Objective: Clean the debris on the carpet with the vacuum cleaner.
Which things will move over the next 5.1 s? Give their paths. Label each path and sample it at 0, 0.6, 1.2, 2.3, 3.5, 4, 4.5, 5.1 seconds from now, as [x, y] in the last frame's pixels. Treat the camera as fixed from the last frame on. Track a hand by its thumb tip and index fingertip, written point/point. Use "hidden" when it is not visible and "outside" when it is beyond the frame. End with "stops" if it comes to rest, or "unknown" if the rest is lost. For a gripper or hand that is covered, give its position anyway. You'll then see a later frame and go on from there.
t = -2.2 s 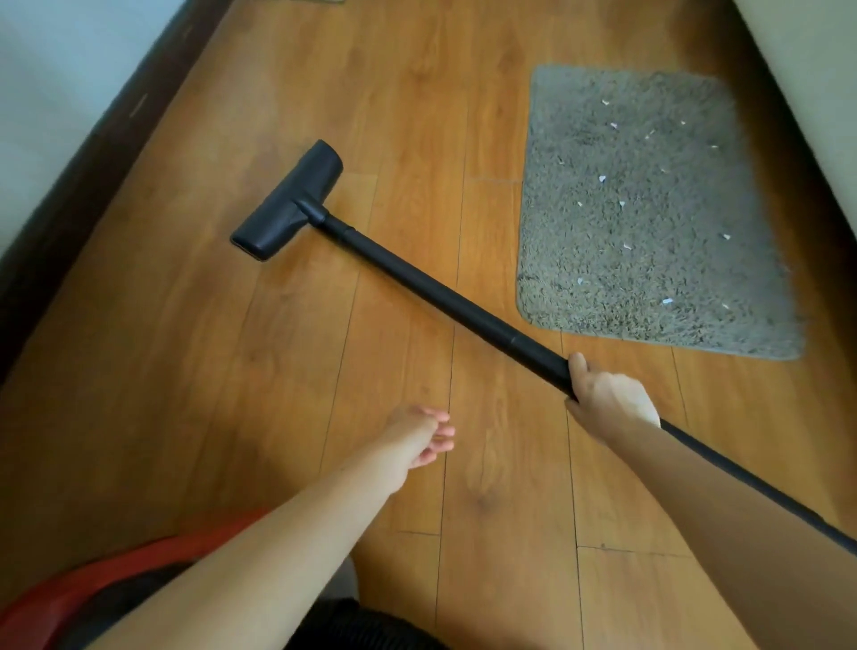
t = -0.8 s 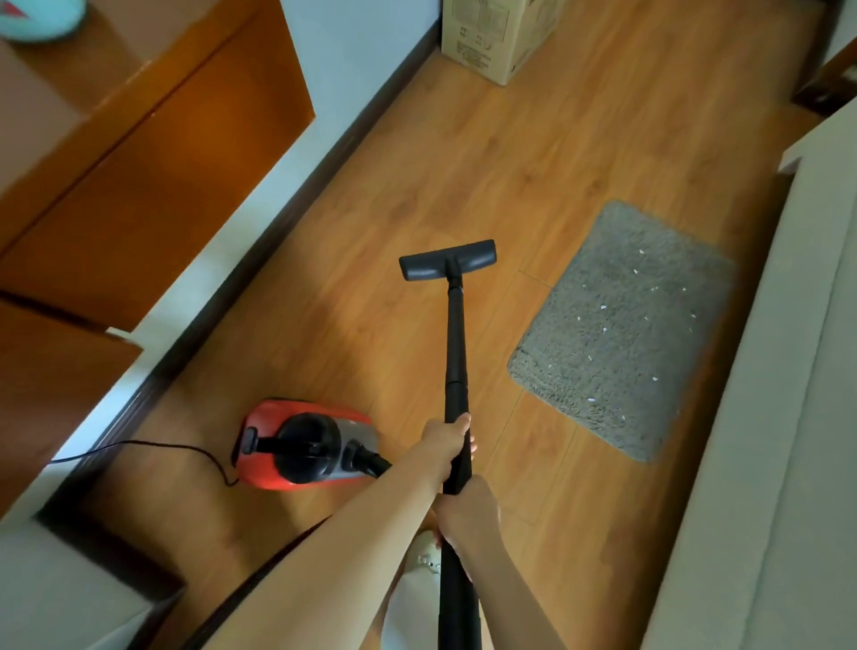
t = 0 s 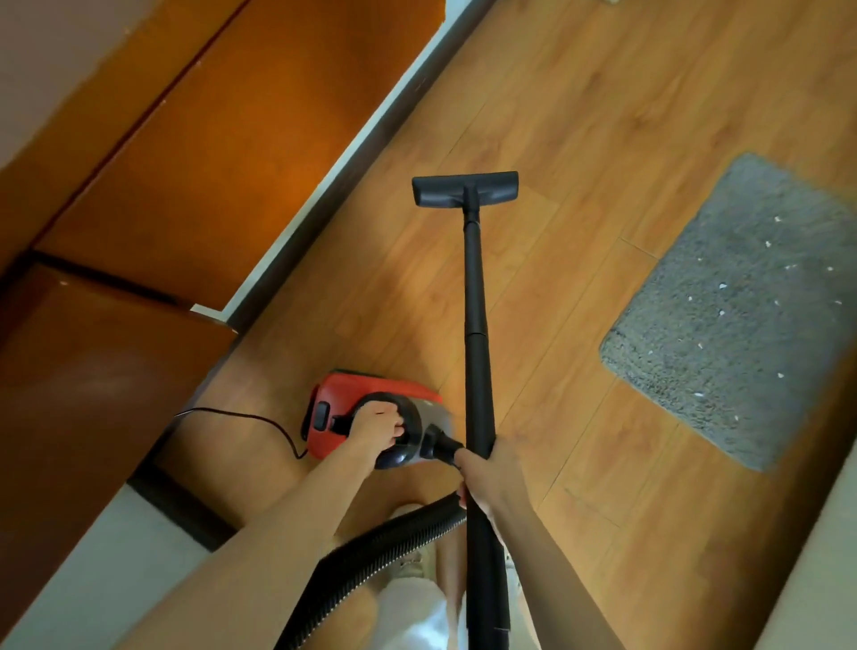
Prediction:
black vacuum wand with floor nozzle: [475, 332] [476, 345] [519, 360] [641, 364] [530, 314] [541, 321] [539, 318] [660, 338]
red and black vacuum canister: [375, 423] [379, 421] [417, 405] [483, 395] [478, 382] stops
left hand: [393, 415]/[394, 411] [371, 475]/[379, 452] [404, 444]/[413, 424] [491, 407]/[502, 391] [429, 423]/[417, 367] [431, 413]/[423, 365] [428, 417]/[425, 366] [646, 422]/[653, 455]
right hand: [458, 456]/[469, 450] [469, 463]/[476, 460] [514, 489]/[517, 482] [610, 475]/[617, 468] [524, 425]/[529, 422] [534, 431]/[542, 430] [532, 430]/[537, 427] [626, 468]/[632, 460]

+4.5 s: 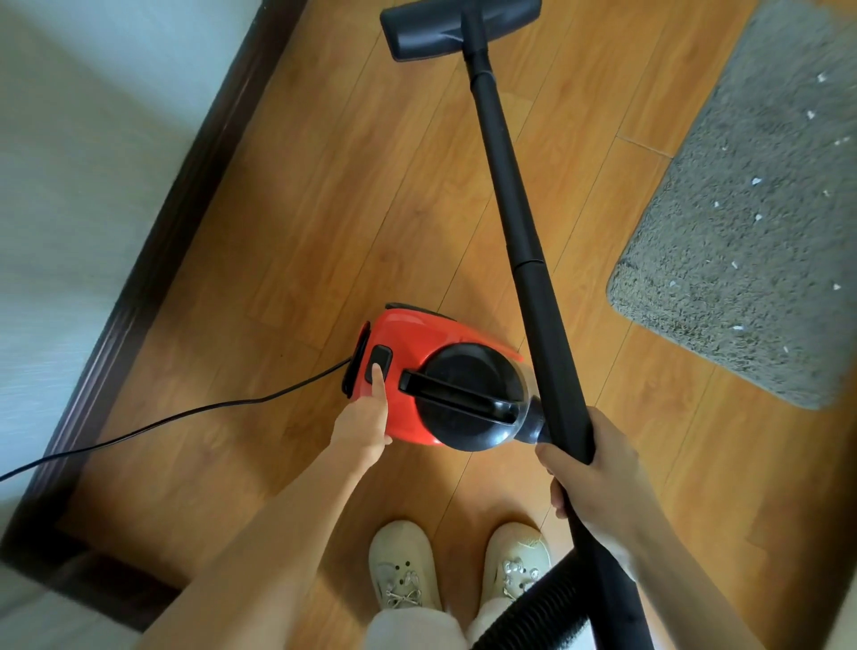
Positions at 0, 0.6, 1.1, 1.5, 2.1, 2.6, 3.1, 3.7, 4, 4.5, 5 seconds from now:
black vacuum wand with floor nozzle: [528, 263] [768, 267] outside outside outside outside outside outside outside outside outside
left hand: [391, 425]/[375, 357] [758, 431]/[767, 482] outside outside outside outside outside outside outside outside outside
right hand: [540, 448]/[549, 443] [737, 530]/[743, 510] outside outside outside outside outside outside outside outside outside

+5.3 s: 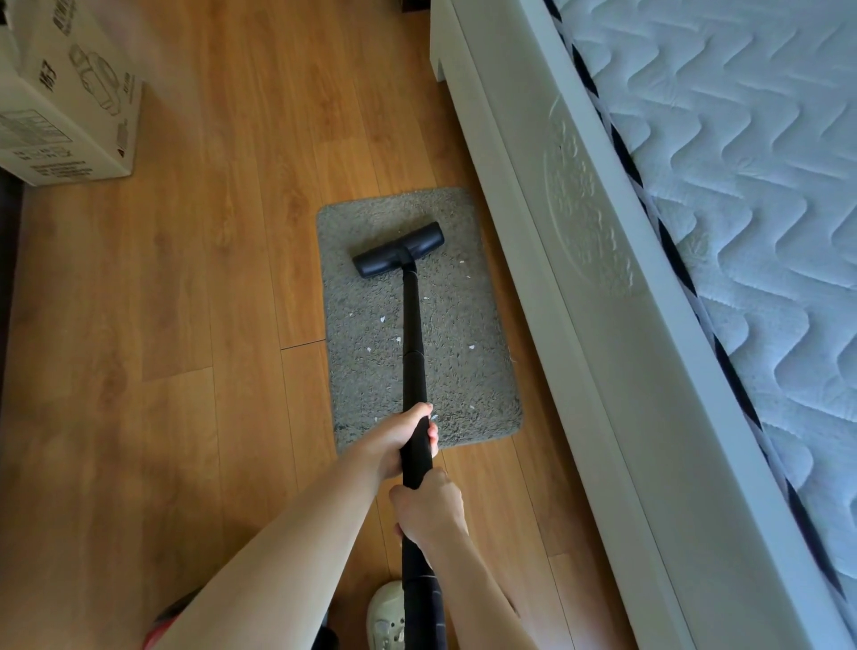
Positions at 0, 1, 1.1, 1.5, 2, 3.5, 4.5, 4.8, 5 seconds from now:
black vacuum wand with floor nozzle: [414, 352] [444, 337] [448, 339] [463, 348] [477, 362] [504, 398] [489, 347] [491, 356] [494, 363]
left hand: [435, 409]/[432, 422] [461, 394]/[456, 407] [465, 396]/[459, 407] [480, 406]/[473, 419] [495, 421]/[490, 435] [518, 459]/[510, 476] [504, 401]/[497, 413] [507, 414]/[499, 426] [510, 421]/[503, 434]
right hand: [400, 493]/[412, 484] [430, 470]/[438, 465] [433, 471]/[443, 467] [446, 484]/[455, 478] [464, 503]/[473, 494] [489, 562]/[495, 550] [478, 479]/[485, 473] [476, 492]/[487, 487] [479, 504]/[490, 497]

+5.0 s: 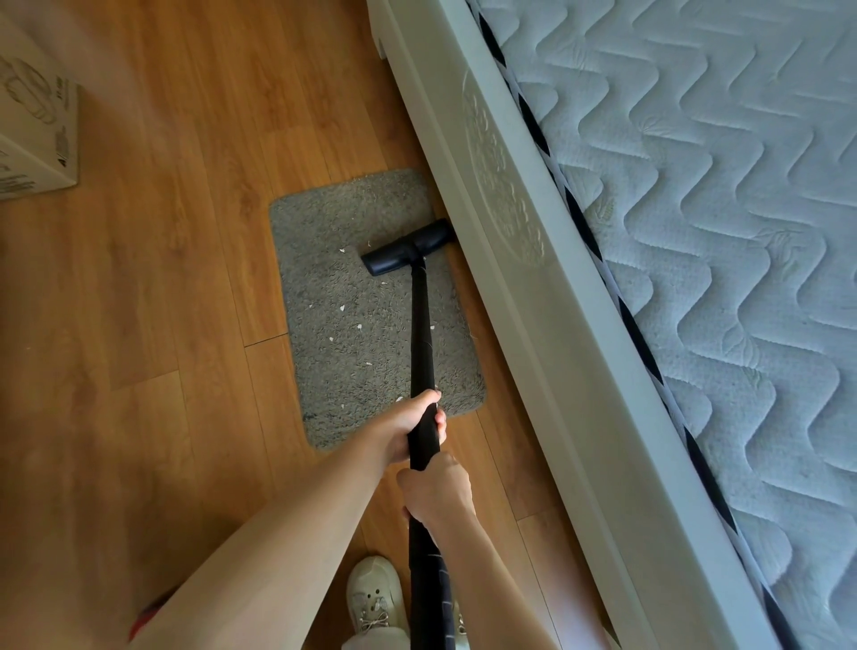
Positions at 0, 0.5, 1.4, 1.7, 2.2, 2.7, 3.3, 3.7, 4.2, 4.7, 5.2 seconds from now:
black vacuum wand with floor nozzle: [422, 343] [431, 358] [443, 398] [445, 399] [434, 357] [427, 356] [435, 380] [440, 407] [448, 411] [446, 375] [450, 361]
left hand: [444, 397]/[436, 410] [454, 412]/[446, 426] [471, 459]/[462, 475] [473, 460]/[464, 476] [455, 409]/[446, 424] [451, 408]/[442, 423] [461, 435]/[452, 451] [467, 461]/[458, 478] [474, 466]/[466, 483] [469, 424]/[461, 440] [471, 418]/[463, 432]
right hand: [406, 477]/[422, 470] [417, 499]/[432, 489] [437, 564]/[446, 548] [438, 566]/[448, 547] [422, 494]/[433, 487] [419, 492]/[432, 483] [428, 533]/[439, 520] [436, 569]/[446, 550] [442, 576]/[451, 557] [435, 514]/[445, 504] [438, 506]/[447, 494]

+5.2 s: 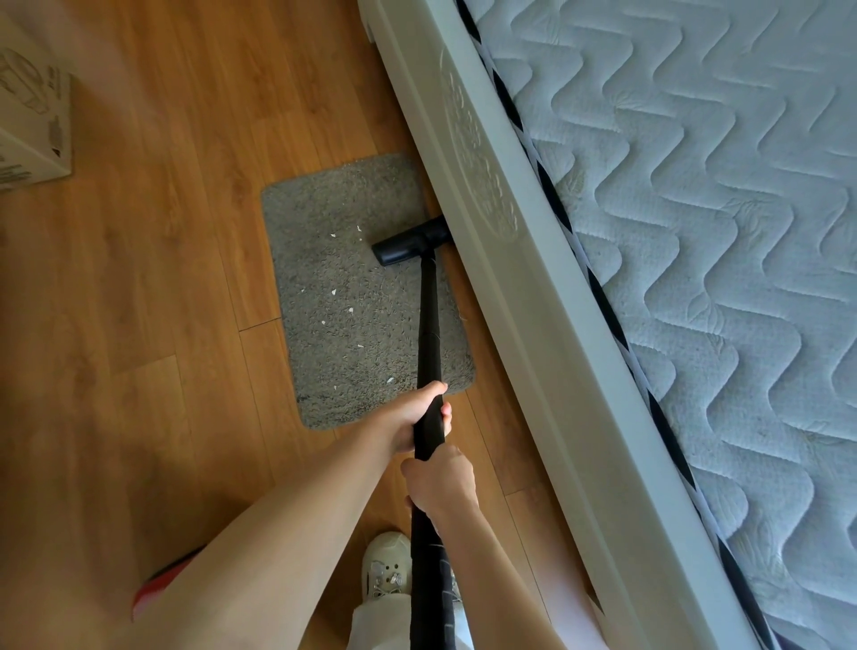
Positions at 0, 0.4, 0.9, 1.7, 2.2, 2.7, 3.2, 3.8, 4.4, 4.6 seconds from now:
black vacuum wand with floor nozzle: [428, 335] [424, 359] [412, 399] [405, 473] [427, 498] [450, 512] [457, 522] [396, 487] [325, 348] [311, 309]
left hand: [450, 390]/[442, 403] [450, 415]/[442, 430] [434, 461]/[426, 477] [434, 541]/[424, 560] [456, 561]/[445, 584] [476, 575]/[468, 596] [486, 586]/[478, 606] [437, 546]/[430, 566] [367, 398]/[359, 415] [350, 359]/[343, 372]
right hand: [415, 470]/[425, 460] [413, 504]/[426, 496] [392, 565]/[405, 549] outside/[394, 646] outside outside outside outside [333, 493]/[350, 479] [308, 444]/[325, 436]

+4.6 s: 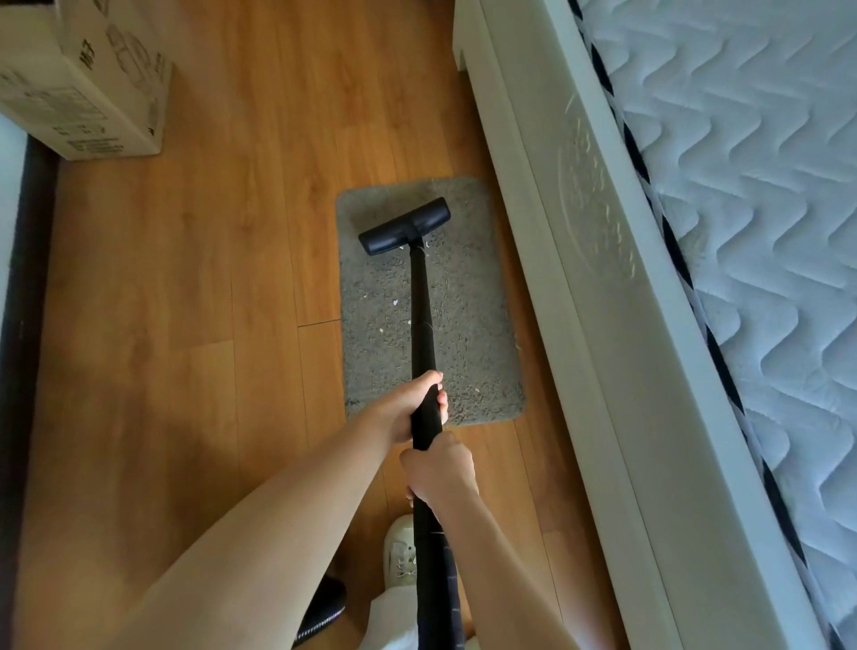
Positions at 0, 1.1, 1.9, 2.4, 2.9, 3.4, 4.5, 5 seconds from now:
black vacuum wand with floor nozzle: [422, 324] [428, 290] [409, 307] [414, 310] [426, 310] [431, 311] [440, 327] [409, 307]
left hand: [447, 378]/[441, 390] [451, 341]/[444, 350] [436, 359]/[428, 372] [442, 363]/[433, 375] [452, 363]/[442, 375] [457, 361]/[449, 372] [467, 377]/[460, 389] [439, 358]/[431, 370]
right hand: [412, 459]/[421, 452] [417, 404]/[433, 403] [403, 434]/[418, 425] [410, 440]/[423, 431] [415, 442]/[426, 437] [423, 438]/[435, 430] [440, 459]/[446, 451] [408, 438]/[416, 427]

